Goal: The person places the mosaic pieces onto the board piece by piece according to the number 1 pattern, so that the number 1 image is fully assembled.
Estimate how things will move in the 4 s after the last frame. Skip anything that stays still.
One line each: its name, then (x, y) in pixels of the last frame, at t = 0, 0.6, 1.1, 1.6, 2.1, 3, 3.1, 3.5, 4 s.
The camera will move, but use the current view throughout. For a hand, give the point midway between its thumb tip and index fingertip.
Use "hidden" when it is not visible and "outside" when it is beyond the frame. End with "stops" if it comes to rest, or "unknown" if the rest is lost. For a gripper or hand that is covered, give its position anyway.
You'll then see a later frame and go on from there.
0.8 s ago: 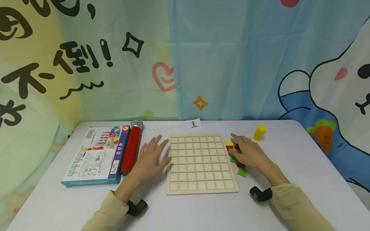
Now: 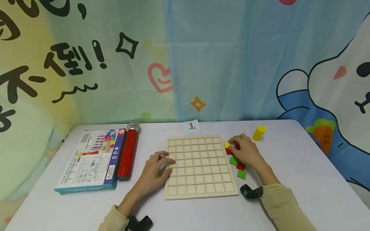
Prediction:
yellow mosaic tile: (227, 145) (226, 144) (221, 144) (215, 144) (208, 144) (194, 146) (193, 146) (188, 147) (187, 149)
right hand: (232, 144) (231, 143) (225, 140) (219, 140) (212, 141) (199, 142) (198, 142) (193, 143) (191, 145)

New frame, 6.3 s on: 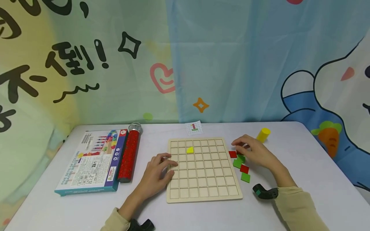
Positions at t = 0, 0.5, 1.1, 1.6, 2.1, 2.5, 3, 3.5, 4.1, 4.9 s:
red square tile: (239, 151) (239, 151) (239, 151) (239, 149) (230, 148) (224, 149) (217, 148) (209, 148) (201, 149) (198, 150)
right hand: (237, 146) (244, 150) (243, 150) (242, 147) (233, 148) (227, 149) (220, 148) (212, 147) (205, 147) (202, 148)

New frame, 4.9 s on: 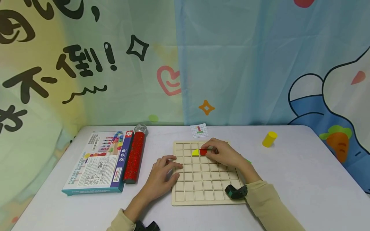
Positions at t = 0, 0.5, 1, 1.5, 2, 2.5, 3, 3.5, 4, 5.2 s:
right hand: (208, 151) (207, 151) (207, 151) (208, 150) (208, 150) (214, 148) (225, 150) (233, 153) (241, 154) (255, 171)

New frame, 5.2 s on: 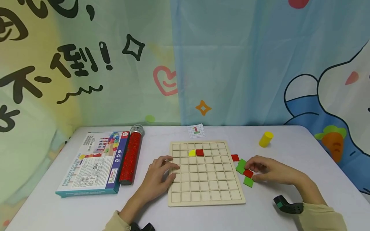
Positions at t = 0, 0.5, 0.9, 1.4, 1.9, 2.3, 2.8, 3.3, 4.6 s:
red square tile: (248, 173) (250, 174) (250, 174) (250, 170) (238, 163) (227, 161) (213, 159) (203, 159) (200, 160)
right hand: (252, 171) (254, 173) (252, 171) (254, 170) (243, 164) (232, 163) (218, 160) (208, 160) (236, 153)

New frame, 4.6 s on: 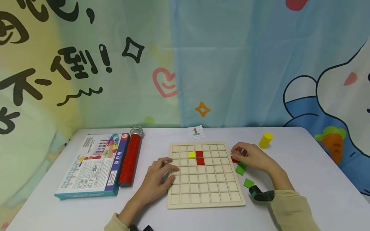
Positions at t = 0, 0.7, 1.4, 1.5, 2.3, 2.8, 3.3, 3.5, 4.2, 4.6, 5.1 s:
red square tile: (235, 159) (234, 158) (234, 154) (233, 153) (221, 156) (212, 161) (205, 165) (204, 167) (201, 169) stops
right hand: (236, 154) (237, 158) (236, 154) (235, 154) (223, 157) (215, 161) (209, 164) (207, 166) (204, 168) (205, 168) (216, 162)

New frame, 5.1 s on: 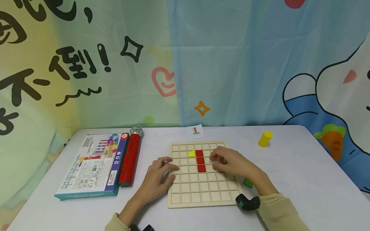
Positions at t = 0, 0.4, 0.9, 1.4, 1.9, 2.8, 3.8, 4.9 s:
green square tile: (243, 164) (243, 164) (243, 164) (243, 164) (243, 160) (231, 158) (217, 160) (201, 168)
right hand: (216, 161) (223, 159) (239, 157) (247, 162) (246, 161) (234, 157) (221, 160) (207, 168)

